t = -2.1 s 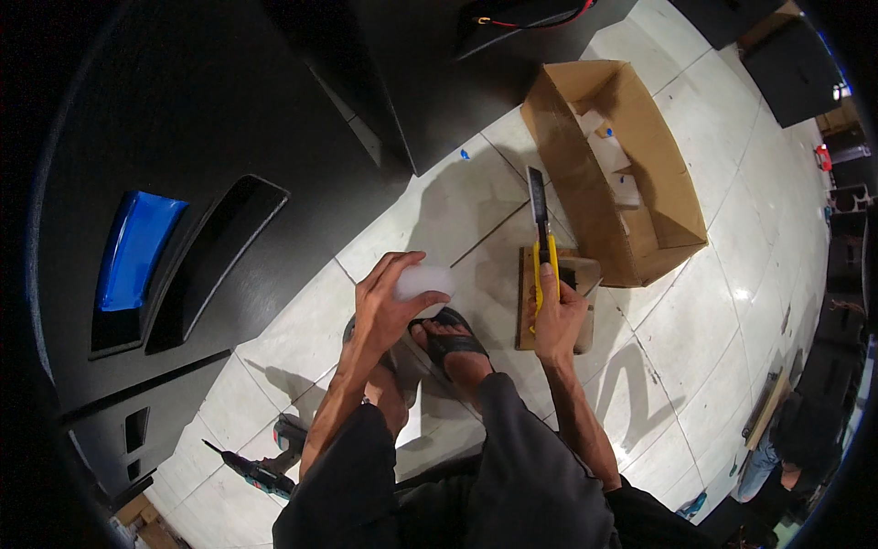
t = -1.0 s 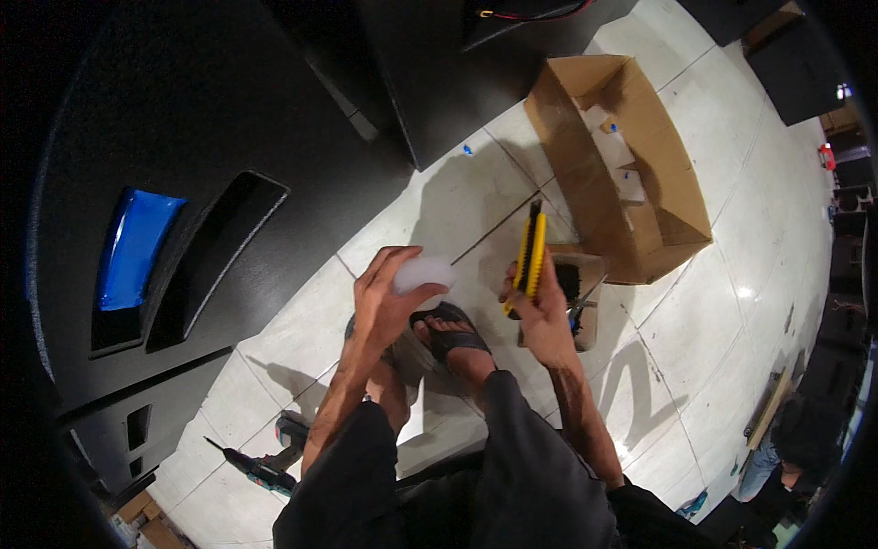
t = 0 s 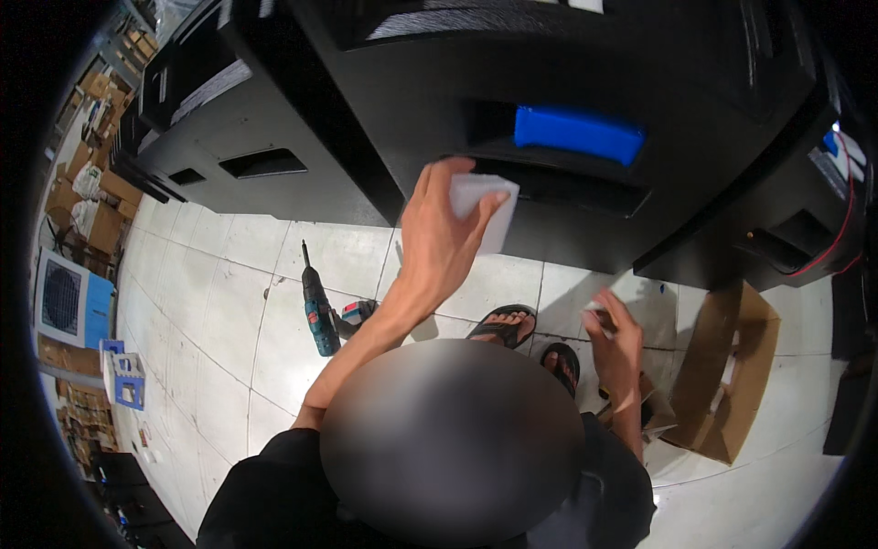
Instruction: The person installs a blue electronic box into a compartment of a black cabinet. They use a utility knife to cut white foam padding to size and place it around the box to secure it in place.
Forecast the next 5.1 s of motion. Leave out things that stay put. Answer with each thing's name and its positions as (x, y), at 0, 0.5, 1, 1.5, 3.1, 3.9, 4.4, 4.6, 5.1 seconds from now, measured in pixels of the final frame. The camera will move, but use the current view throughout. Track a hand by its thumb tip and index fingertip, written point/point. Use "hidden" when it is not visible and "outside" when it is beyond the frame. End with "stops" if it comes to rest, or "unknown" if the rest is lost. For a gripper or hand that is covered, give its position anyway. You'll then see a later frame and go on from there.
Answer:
small white foam block: (483, 211) (502, 147) (502, 138) (488, 131) (482, 129) stops
left hand: (505, 201)/(467, 170) (504, 157)/(441, 104) (489, 49)/outside (504, 105)/outside (472, 100)/outside (479, 103)/outside (460, 104)/outside stops
right hand: (581, 322)/(602, 295) (491, 202)/(516, 153) (477, 164)/(514, 171) (485, 148)/(511, 146) (554, 159)/(597, 122) (541, 164)/(573, 116) (547, 158)/(564, 117) (555, 162)/(586, 133) (567, 189)/(618, 173)

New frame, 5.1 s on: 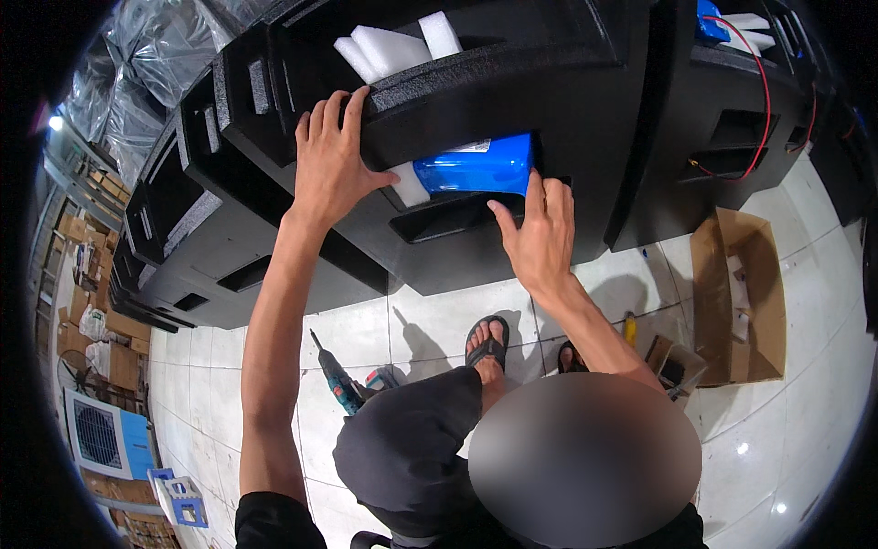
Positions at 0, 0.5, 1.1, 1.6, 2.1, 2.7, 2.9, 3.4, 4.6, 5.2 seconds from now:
yellow utility knife: (630, 329) (630, 329) (630, 329) (630, 329) (630, 329) (627, 335) (628, 335) (629, 348) (644, 354) (619, 353)
larger white foam block: (440, 34) (440, 34) (440, 34) (536, 149) (612, 282) (587, 324) (581, 324) (585, 325) (584, 327) (593, 326)
left hand: (385, 179)/(363, 89) (385, 178)/(366, 88) (361, 86)/(324, 76) (452, 30)/(427, 23) (584, 311)/(598, 258) (573, 340)/(580, 315) (568, 337)/(578, 315) (575, 340)/(584, 311) (579, 339)/(580, 319) (593, 338)/(591, 318)
right hand: (496, 207)/(532, 174) (504, 218)/(532, 187) (577, 251)/(597, 221) (621, 370)/(629, 358) (604, 411)/(619, 402) (619, 364)/(635, 352) (621, 362)/(633, 353) (617, 383)/(613, 379) (642, 379)/(629, 393) (606, 379)/(616, 378)

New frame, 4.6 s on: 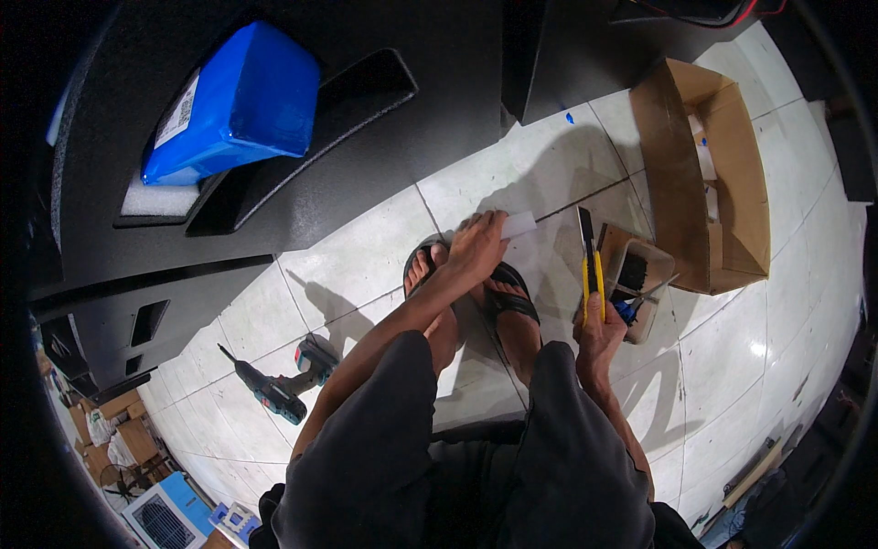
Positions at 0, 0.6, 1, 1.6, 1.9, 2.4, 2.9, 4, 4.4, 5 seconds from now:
yellow utility knife: (593, 274) (559, 269) (570, 268) (550, 267) (550, 267) (547, 267) (545, 262) (541, 258) (538, 259) (565, 243)
larger white foam block: (509, 226) (520, 222) (522, 222) (522, 221) (523, 221) (522, 220) (519, 222) (520, 219) (526, 217) (507, 166)
left hand: (506, 243)/(501, 219) (523, 237)/(515, 213) (521, 237)/(513, 215) (521, 236)/(512, 217) (521, 236)/(511, 217) (520, 237)/(511, 217) (519, 236)/(508, 217) (518, 237)/(509, 216) (531, 236)/(524, 204) (524, 180)/(503, 153)
right hand: (596, 293)/(582, 308) (550, 291)/(563, 285) (554, 288)/(566, 289) (539, 288)/(556, 287) (538, 288)/(555, 286) (536, 287)/(552, 289) (535, 281)/(548, 286) (533, 280)/(545, 281) (532, 281)/(544, 280) (554, 261)/(567, 262)

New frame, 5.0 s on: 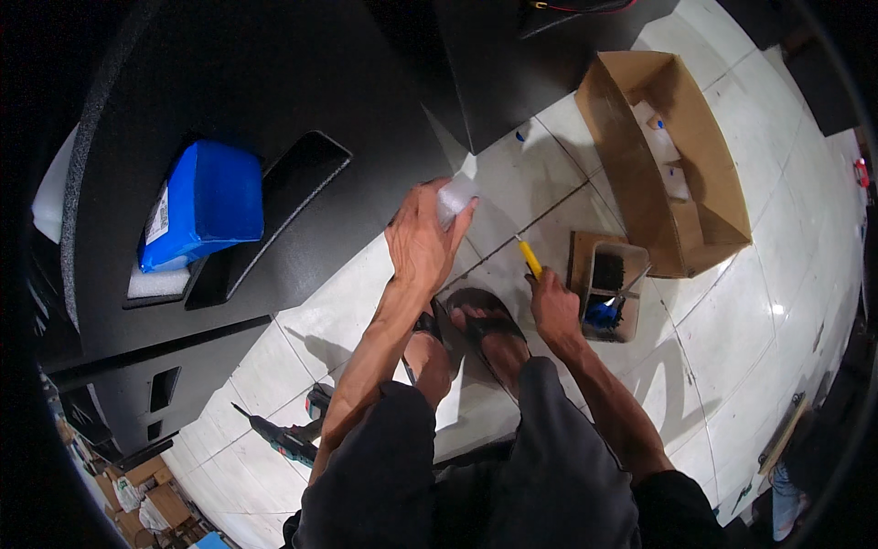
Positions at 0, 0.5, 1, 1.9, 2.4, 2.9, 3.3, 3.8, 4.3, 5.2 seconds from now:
yellow utility knife: (531, 258) (567, 231) (721, 225) (566, 234) (566, 263) (545, 273) (530, 280) (515, 275) (510, 272) (507, 272)
larger white foam block: (456, 199) (500, 275) (496, 267) (484, 243) stops
narrow white foam offcut: hidden (536, 271) (715, 179) (675, 177) hidden hidden hidden hidden hidden hidden
left hand: (474, 209)/(450, 187) (509, 261)/(504, 242) (497, 261)/(490, 230) (488, 244)/(481, 217) (487, 239)/(475, 225) stops
right hand: (529, 277)/(542, 275) (533, 263)/(545, 256) (688, 228)/(692, 230) (557, 247)/(543, 258) (566, 272)/(553, 283) (539, 293)/(539, 289) (526, 301)/(535, 296) (517, 298)/(528, 286) (514, 297)/(523, 288) (512, 297)/(520, 293)

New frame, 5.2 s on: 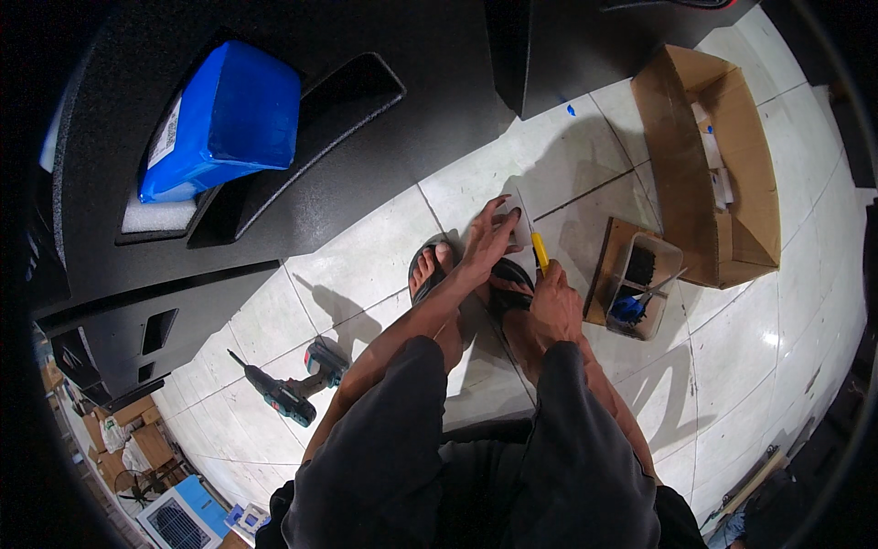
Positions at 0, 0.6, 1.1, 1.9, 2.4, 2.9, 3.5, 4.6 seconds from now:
yellow utility knife: (539, 248) (537, 242) (546, 265) (540, 263) (541, 268) (541, 274) (547, 269) (547, 283)
left hand: (517, 211)/(510, 200) (519, 209)/(510, 201) (521, 210)/(510, 201) (514, 209)/(506, 204) (515, 209)/(506, 202) (514, 210)/(505, 202) (528, 243)/(503, 184) (510, 229)/(510, 215)
right hand: (540, 276)/(548, 272) (538, 269)/(549, 269) (544, 290)/(556, 290) (533, 293)/(550, 292) (539, 301)/(550, 294) (540, 297)/(549, 297) (546, 294)/(558, 293) (531, 321)/(561, 294)

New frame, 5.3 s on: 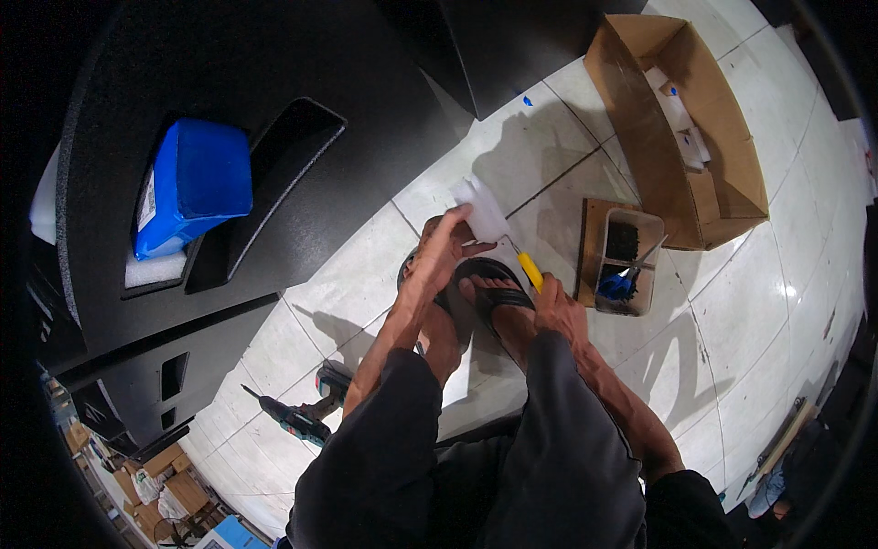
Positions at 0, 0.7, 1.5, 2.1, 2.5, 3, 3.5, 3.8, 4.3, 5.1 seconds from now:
yellow utility knife: (530, 270) (523, 262) (639, 212) (597, 148) (572, 190) (556, 195) (718, 183) (755, 194) (619, 234) (560, 227)
larger white foam block: (481, 213) (477, 214) (507, 200) (496, 217) (498, 212) (484, 211) (473, 212) (484, 215) (482, 216) (470, 228)
thin square white foam slice: hidden hidden (515, 239) (515, 239) (515, 239) (515, 239) (673, 155) (690, 146) stops
left hand: (465, 206)/(478, 206) (454, 201)/(479, 209) (500, 191)/(517, 198) (489, 212)/(504, 220) (489, 209)/(502, 212) (478, 209)/(486, 213) (459, 213)/(472, 209) (473, 213)/(484, 211) (474, 215)/(485, 213) (465, 235)/(459, 201)
right hand: (531, 300)/(545, 280) (534, 290)/(542, 270) (617, 230)/(629, 229) (591, 159)/(603, 158) (566, 207)/(578, 212) (529, 221)/(555, 221) (663, 178)/(678, 185) (734, 188)/(725, 204) (619, 243)/(600, 265) (546, 255)/(573, 220)

